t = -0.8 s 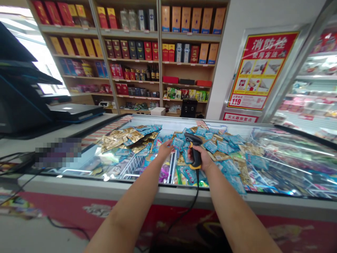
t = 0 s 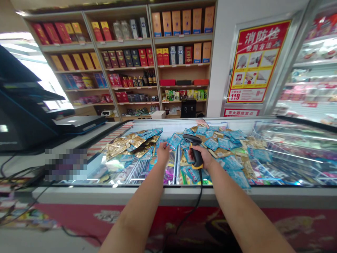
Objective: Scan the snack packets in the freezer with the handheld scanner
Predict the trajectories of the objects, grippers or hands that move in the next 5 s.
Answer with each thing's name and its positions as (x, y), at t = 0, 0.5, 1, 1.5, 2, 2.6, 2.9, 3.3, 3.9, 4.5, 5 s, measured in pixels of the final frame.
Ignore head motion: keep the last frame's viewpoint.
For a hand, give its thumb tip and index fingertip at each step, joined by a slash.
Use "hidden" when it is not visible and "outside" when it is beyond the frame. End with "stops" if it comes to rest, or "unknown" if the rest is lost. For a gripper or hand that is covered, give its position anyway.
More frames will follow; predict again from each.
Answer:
blue snack packet: (173, 143) (173, 143) (161, 139) (149, 135) (152, 133) stops
gold snack packet: hidden hidden hidden hidden hidden (175, 138) (171, 146) (173, 140) stops

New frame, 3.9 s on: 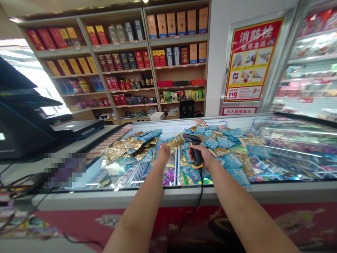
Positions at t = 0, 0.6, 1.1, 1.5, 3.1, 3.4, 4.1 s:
gold snack packet: (175, 142) (176, 142) (175, 142) (173, 141) hidden (137, 141) (136, 143)

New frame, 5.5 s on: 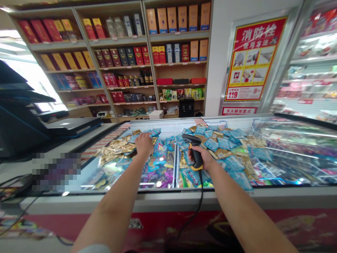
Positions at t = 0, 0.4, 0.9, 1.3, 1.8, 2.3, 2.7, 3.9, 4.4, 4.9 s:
blue snack packet: hidden (182, 137) (181, 137) (170, 141) (173, 142) (172, 142) (172, 143) hidden (151, 134) (151, 134)
left hand: (150, 137)/(151, 133) (182, 139)/(178, 134) (182, 142)/(175, 135) (170, 146)/(166, 140) (168, 146)/(166, 143) stops

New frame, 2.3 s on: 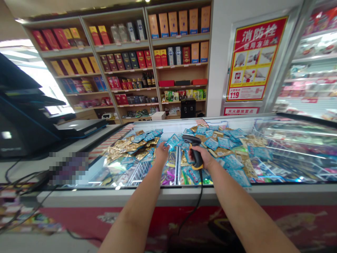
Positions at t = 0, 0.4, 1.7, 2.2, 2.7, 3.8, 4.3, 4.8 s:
blue snack packet: (173, 142) (173, 142) hidden (153, 134) stops
blue snack packet: hidden hidden hidden (180, 140) hidden (171, 142) stops

